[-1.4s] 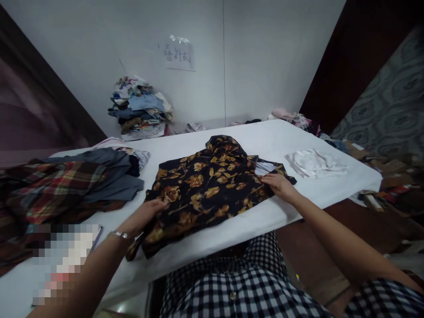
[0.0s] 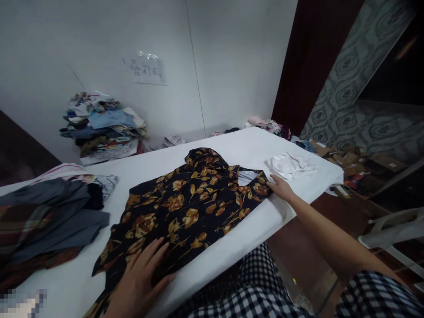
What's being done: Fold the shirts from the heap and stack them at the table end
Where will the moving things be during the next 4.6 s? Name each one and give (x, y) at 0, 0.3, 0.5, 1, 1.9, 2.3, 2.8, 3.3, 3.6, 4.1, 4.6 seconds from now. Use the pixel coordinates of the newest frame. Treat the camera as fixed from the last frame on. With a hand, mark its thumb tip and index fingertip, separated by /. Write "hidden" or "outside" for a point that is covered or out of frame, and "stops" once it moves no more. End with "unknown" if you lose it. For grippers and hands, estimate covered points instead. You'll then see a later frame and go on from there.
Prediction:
black floral shirt: (189, 205) (188, 203) (187, 206) (188, 205) (205, 204) (208, 202) (210, 202) (202, 205) (205, 206) (206, 207) (205, 211)
right hand: (267, 184)/(267, 178) (265, 179)/(266, 176) (265, 181)/(266, 177) (248, 171)/(250, 163) (224, 190)/(219, 179) (217, 205)/(210, 191) (209, 229)/(199, 215) (207, 172)/(204, 171) (203, 155)/(207, 148) (205, 177)/(194, 175) (185, 205)/(181, 190)

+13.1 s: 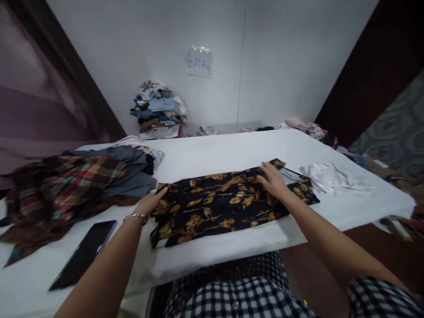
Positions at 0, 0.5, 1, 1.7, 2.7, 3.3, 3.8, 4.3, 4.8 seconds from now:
black floral shirt: (229, 203) (237, 201) (239, 201) (240, 201) (261, 196) (262, 197) (260, 195) stops
left hand: (169, 190)/(165, 197) (160, 201)/(158, 208) (165, 203)/(160, 208) (173, 202)/(172, 203) unknown
right hand: (259, 176)/(259, 167) (239, 196)/(238, 183) (240, 206)/(235, 196) (200, 216)/(200, 196) (232, 183)/(219, 182) (252, 196)/(252, 179) (232, 177)/(236, 172) (240, 167)/(242, 164) (249, 166)/(246, 163)

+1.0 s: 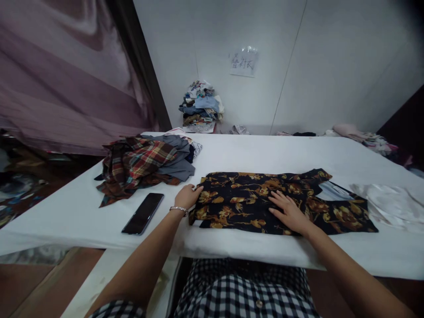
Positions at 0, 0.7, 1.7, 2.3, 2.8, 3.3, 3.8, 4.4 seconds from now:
black floral shirt: (272, 203) (274, 203) (299, 204) (300, 205) (295, 203) (292, 204) (293, 204) (289, 202)
left hand: (202, 188)/(197, 191) (209, 189)/(207, 189) unknown
right hand: (272, 208)/(267, 197) (234, 206)/(235, 188) (269, 184)/(254, 180) (287, 201)/(290, 185) (266, 178)/(271, 173) (276, 170)/(278, 167) (286, 170)/(283, 167) (277, 211)/(281, 196)

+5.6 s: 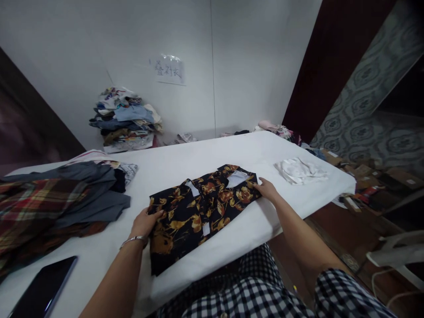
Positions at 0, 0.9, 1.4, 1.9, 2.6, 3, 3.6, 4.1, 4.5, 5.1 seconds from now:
right hand: (255, 185)/(258, 179) (251, 193)/(248, 194) (258, 198)/(249, 196) (253, 194)/(247, 195) (254, 195)/(247, 191) (250, 194)/(247, 196) (249, 186)/(249, 190) (239, 207)/(235, 194) (238, 167)/(234, 167) (239, 166)/(237, 167)

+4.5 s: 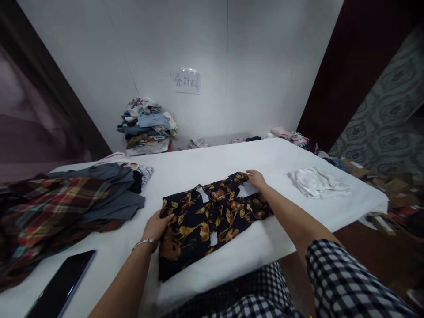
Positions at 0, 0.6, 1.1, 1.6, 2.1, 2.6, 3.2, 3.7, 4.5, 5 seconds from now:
black floral shirt: (212, 217) (213, 218) (212, 218) (216, 217) (219, 215) (239, 204) (235, 206) (236, 208) (227, 187) (222, 224)
left hand: (174, 215)/(169, 211) (173, 215)/(169, 211) (173, 215)/(170, 211) (176, 212)/(170, 210) (176, 219)/(172, 218) (224, 182)/(217, 180) (213, 195)/(208, 191) (225, 183)/(218, 173) (216, 164)/(216, 166) (198, 240)/(202, 235)
right hand: (249, 175)/(245, 174) (250, 173)/(248, 174) (229, 181)/(229, 170) (207, 214)/(206, 200) (192, 215)/(194, 202) unknown

